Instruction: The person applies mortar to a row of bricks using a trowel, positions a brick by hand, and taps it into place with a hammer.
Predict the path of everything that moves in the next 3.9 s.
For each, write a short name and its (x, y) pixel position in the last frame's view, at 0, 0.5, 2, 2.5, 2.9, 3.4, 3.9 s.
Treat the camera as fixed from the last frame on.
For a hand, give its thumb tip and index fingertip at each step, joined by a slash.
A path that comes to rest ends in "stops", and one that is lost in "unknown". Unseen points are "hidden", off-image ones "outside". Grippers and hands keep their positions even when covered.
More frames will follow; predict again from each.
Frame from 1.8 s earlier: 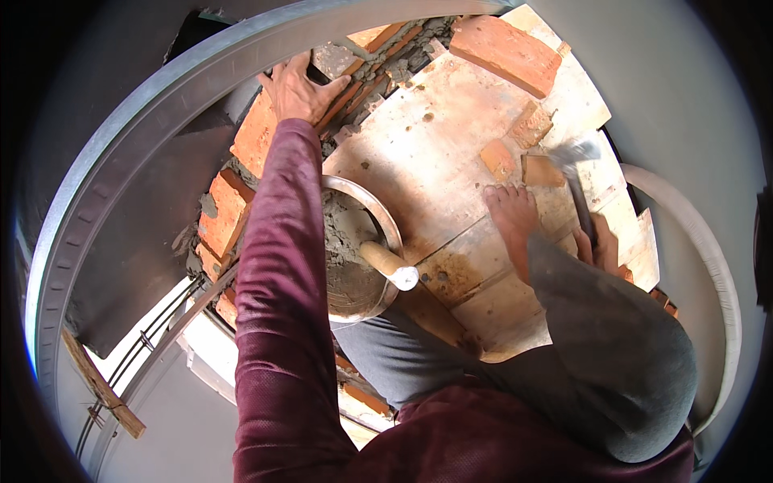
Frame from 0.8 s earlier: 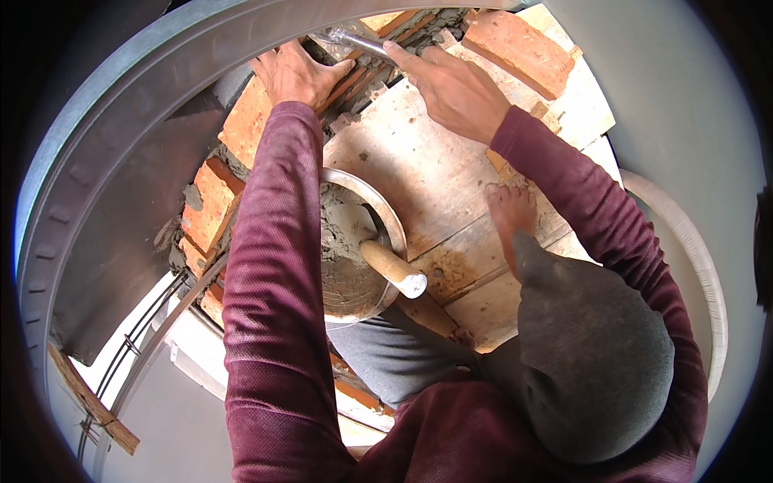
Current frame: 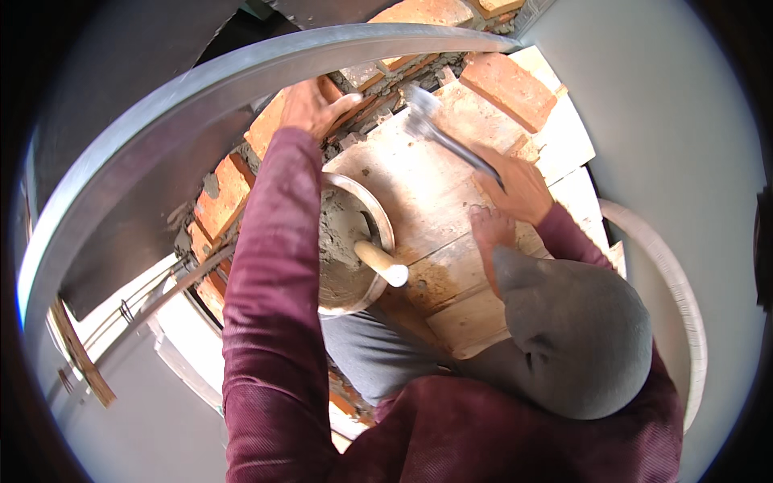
small metal hammer with hatchet-like head: (449, 141) (498, 173) hidden hidden hidden (492, 156) (493, 146)
white mortar bucket: (341, 245) (334, 222) (329, 254) stops
left hand: (356, 98)/(324, 57) (287, 255)/(285, 249) (289, 290)/(293, 278) (284, 293)/(285, 282) (286, 299)/(289, 286) (267, 187)/(243, 168) (295, 151)/(278, 127)
right hand: (485, 172)/(476, 151) (521, 196)/(520, 169) (325, 129)/(277, 94) (311, 128)/(269, 101) (308, 131)/(268, 103) (493, 189)/(493, 181) (519, 182)/(528, 170)

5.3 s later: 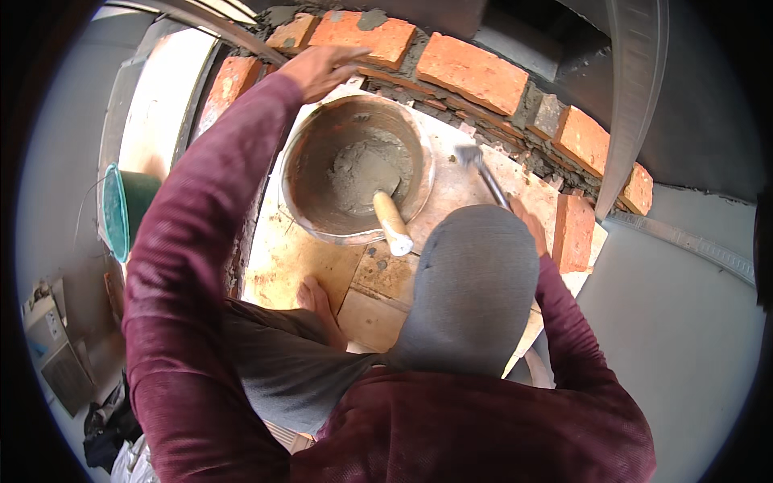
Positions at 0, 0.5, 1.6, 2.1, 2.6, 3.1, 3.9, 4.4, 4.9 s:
small metal hammer with hatchet-like head: (487, 179) (470, 240) stops
white mortar bucket: (358, 169) (358, 169) (330, 180) (272, 205) (257, 250) stops
green water bucket: (126, 210) (126, 210) (126, 210) (132, 196) (119, 212) (122, 280) (359, 230) (372, 238) (384, 230)
left hand: (351, 71)/(367, 53) (119, 260)/(125, 257) (317, 183)/(311, 177) (69, 235)/(74, 212) (37, 236)/(43, 233) unknown
right hand: (503, 208)/(508, 210) (495, 219)/(504, 223) (395, 217)/(412, 188) (347, 162)/(364, 147) (242, 103)/(267, 101) (144, 74)/(179, 96) (678, 243)/(665, 137) (655, 271)/(656, 184) (644, 261)/(650, 172)

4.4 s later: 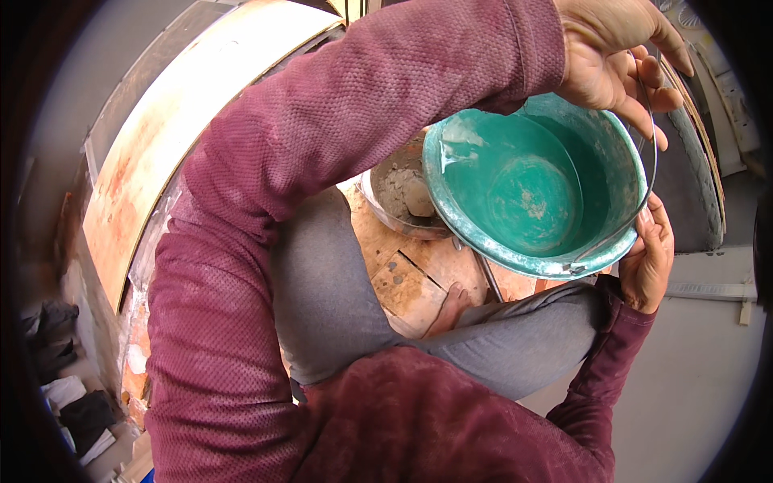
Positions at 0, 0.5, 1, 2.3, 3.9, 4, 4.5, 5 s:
white mortar bucket: (403, 190) (403, 190) (403, 190) (382, 182) (438, 185) (436, 176) (433, 166) (435, 168)
trowel with wooden handle: (420, 199) (420, 199) (420, 199) (420, 199) (472, 179) (481, 169) (457, 201) (436, 209)
green water bucket: (535, 184) (532, 185) (533, 185) (115, 165) (127, 199) stops
left hand: (685, 64)/(661, 74) (668, 66)/(639, 75) (669, 71)/(647, 81) unknown
right hand: (645, 212)/(639, 188) (640, 206)/(637, 184) (641, 208)/(637, 185) (465, 175)/(465, 167) (477, 199)/(479, 193) (483, 196)/(485, 189) (468, 226)/(455, 211) (442, 231)/(435, 224)

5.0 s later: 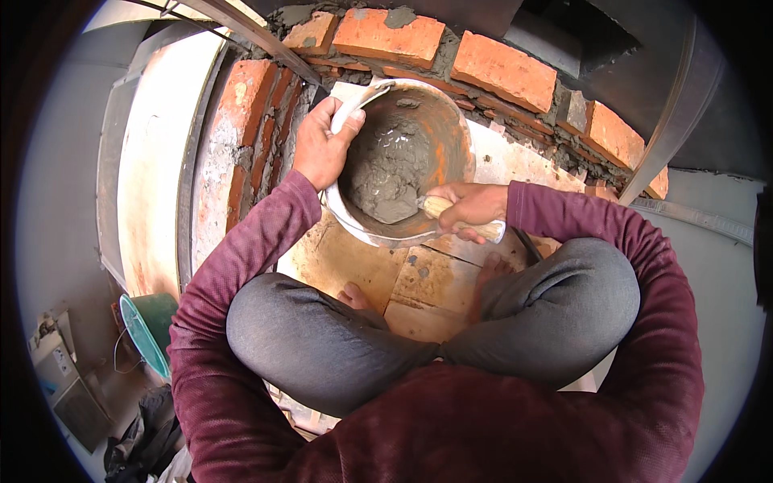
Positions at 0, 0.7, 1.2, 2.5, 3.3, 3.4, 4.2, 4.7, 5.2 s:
white mortar bucket: (399, 163) (402, 165) (399, 174) (391, 155) (411, 155) (405, 151) (436, 162) (420, 155) (391, 154)
trowel with wooden handle: (425, 204) (462, 142) (454, 210) (436, 169) (467, 144) (464, 127) (473, 196) (464, 203) (543, 169)
left hand: (360, 115)/(349, 122) (387, 114)/(372, 113) (388, 123)/(373, 120) (353, 105)/(341, 111) (379, 102)/(367, 102) (368, 102)/(355, 104) (425, 108)/(411, 107) (388, 97)/(375, 108) (334, 102)/(325, 119)
right hand: (441, 228)/(433, 218) (492, 167)/(476, 151) (475, 235)/(452, 219) (480, 183)/(454, 161) (482, 170)/(483, 151) (493, 155)/(490, 137) (484, 215)/(476, 199) (481, 224)/(465, 209) (569, 190)/(542, 183)

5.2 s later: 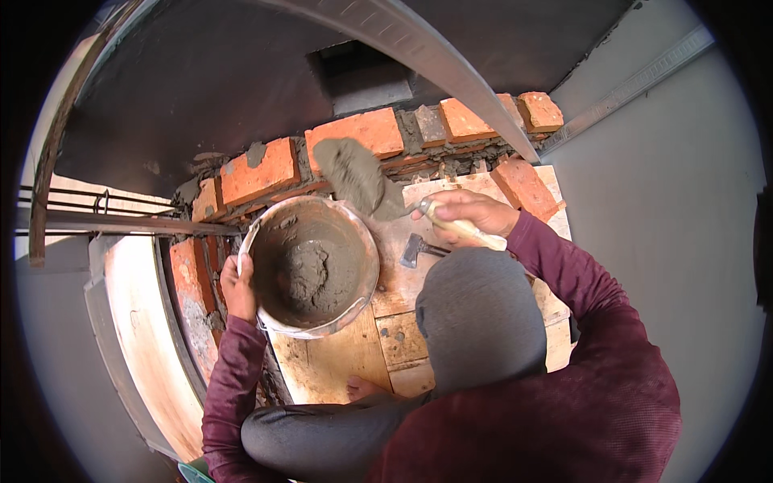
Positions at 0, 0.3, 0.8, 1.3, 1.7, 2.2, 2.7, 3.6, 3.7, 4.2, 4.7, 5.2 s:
white mortar bucket: (309, 267) (308, 269) (311, 266) (312, 266) (314, 266) (315, 266) (320, 265) (331, 266) (329, 263) (322, 260) stops
trowel with wooden handle: (413, 206) (430, 151) (437, 157) (467, 154) (450, 174) (446, 162) (472, 165) (376, 278) (377, 278) (458, 152) (446, 151) (438, 133)
left hand: (246, 254)/(249, 269) (243, 259)/(246, 273) (246, 251)/(250, 265) (248, 250)/(252, 263) (250, 246)/(251, 262) (254, 248)/(255, 261) (269, 236)/(270, 244) (295, 227)/(288, 236) (287, 228)/(282, 240) (257, 235)/(263, 246) (257, 233)/(261, 246) (264, 235)/(267, 245)
right hand: (439, 209)/(419, 219) (464, 149)/(441, 161) (443, 161)/(434, 173) (473, 156)/(472, 171) (468, 170)/(454, 185) (467, 160)/(449, 176) (476, 172)/(481, 177) (407, 287)/(391, 280) (407, 289)/(392, 284) (478, 182)/(465, 164) (460, 160)/(470, 159) (447, 128)/(450, 148)

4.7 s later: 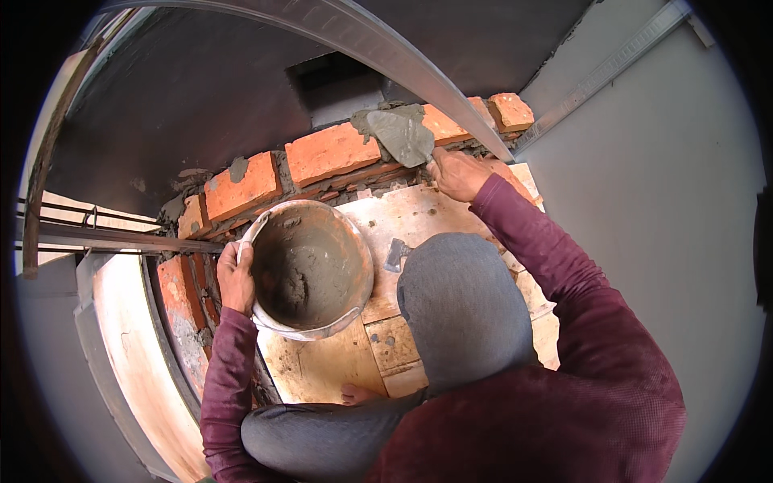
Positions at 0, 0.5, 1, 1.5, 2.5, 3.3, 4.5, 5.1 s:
white mortar bucket: (307, 269) (310, 271) (309, 270) (309, 269) (311, 269) (311, 271) (333, 267) (331, 272)
trowel with wooden handle: (423, 155) (415, 138) (444, 162) (398, 179) (419, 176) (488, 161) (351, 239) (368, 266)
left hand: (245, 243)/(250, 256) (252, 245)/(255, 255) (252, 245)/(255, 256) (252, 242)/(253, 255) (256, 238)/(256, 251) (256, 242)/(256, 255) (297, 233)/(283, 251) (307, 232)/(298, 244)
right hand: (437, 162)/(447, 161) (423, 133)/(427, 151) (450, 170)/(458, 168) (416, 186)/(424, 179) (425, 169)/(417, 176) (501, 188)/(499, 177) (376, 252)/(376, 247) (394, 269)/(380, 262)

